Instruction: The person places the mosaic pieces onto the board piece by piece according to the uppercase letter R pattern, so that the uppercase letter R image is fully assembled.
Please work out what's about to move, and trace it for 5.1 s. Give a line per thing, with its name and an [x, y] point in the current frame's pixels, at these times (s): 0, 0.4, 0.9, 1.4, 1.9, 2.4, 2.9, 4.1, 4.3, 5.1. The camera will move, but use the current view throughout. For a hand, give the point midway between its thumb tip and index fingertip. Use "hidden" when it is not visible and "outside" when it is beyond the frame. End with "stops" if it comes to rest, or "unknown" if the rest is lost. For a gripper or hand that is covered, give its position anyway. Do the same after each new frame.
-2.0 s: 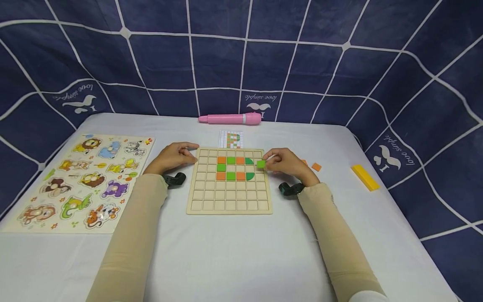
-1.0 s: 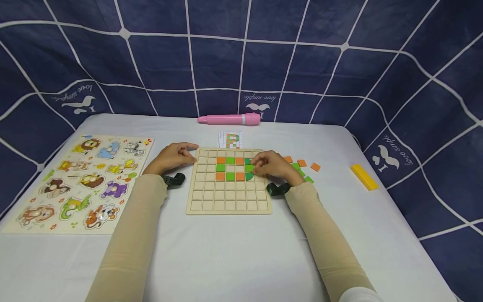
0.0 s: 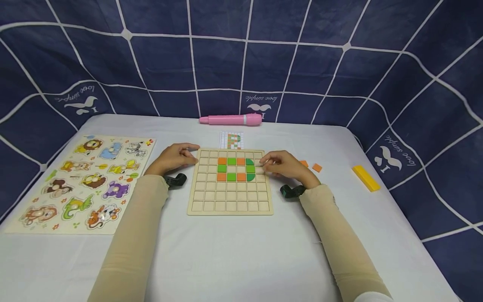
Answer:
green square tile: [310, 181] [310, 181] [310, 181] [310, 181] [310, 181] [309, 184] [297, 182] [250, 174] [243, 175] [225, 184]
right hand: [260, 167] [286, 171] [313, 175] [315, 177] [313, 183] [313, 186] [301, 184] [251, 176] [244, 178] [225, 186]

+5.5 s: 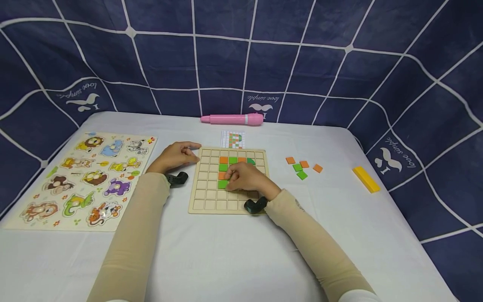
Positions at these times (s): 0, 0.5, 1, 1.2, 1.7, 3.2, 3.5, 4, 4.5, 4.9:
orange square tile: [318, 169] [318, 169] [318, 169] [318, 169] [318, 169] [318, 169] [318, 168] [319, 169] [315, 163] [302, 161]
right hand: [223, 187] [222, 186] [236, 176] [249, 169] [286, 158] [322, 164] [320, 168] [321, 172] [316, 166] [304, 164]

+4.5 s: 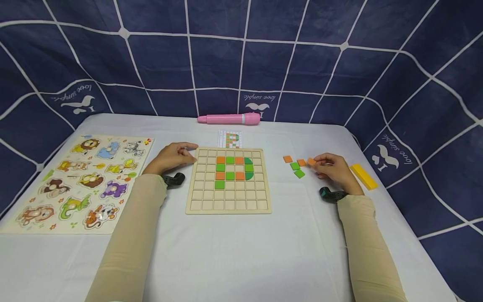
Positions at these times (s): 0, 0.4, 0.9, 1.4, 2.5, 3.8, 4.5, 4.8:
orange square tile: [312, 162] [299, 160] [279, 165] [258, 171] [231, 184] stops
right hand: [314, 164] [301, 163] [281, 167] [258, 174] [231, 187] [246, 174] [299, 153] [310, 155]

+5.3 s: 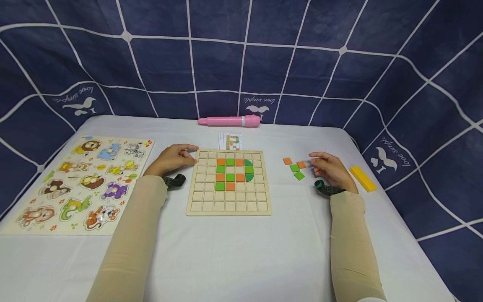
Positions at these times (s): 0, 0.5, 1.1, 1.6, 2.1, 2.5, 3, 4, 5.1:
orange square tile: [301, 164] [301, 164] [301, 164] [301, 163] [288, 157] [271, 158] [250, 167] [223, 191] [219, 196]
right hand: [310, 159] [305, 165] [304, 167] [304, 166] [290, 159] [273, 160] [251, 168] [224, 193] [222, 197]

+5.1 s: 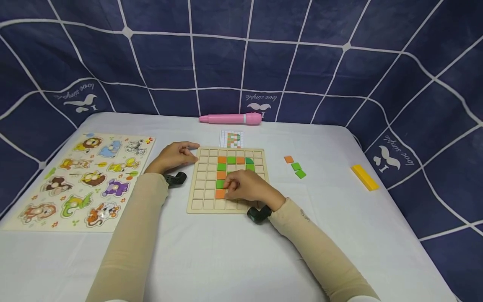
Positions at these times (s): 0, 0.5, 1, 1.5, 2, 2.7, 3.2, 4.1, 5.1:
green square tile: [300, 174] [300, 174] [300, 174] [300, 174] [300, 174] [300, 177] [299, 176] [265, 182] [230, 200]
right hand: [222, 195] [251, 185] [292, 177] [308, 172] [306, 176] [302, 178] [300, 179] [268, 187] [233, 205]

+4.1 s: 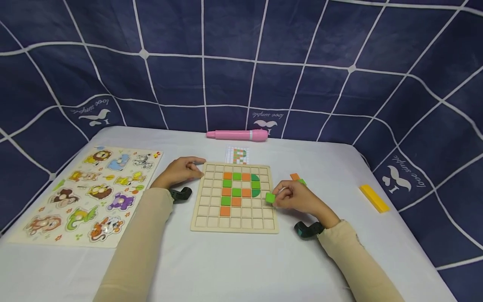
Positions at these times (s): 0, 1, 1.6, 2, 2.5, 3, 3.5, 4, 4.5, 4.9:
green square tile: [270, 198] [234, 216] [225, 220] stops
right hand: [274, 203] [238, 220] [228, 225] [226, 225] [226, 222] [250, 196] [283, 173] [300, 169] [299, 173] [295, 176]

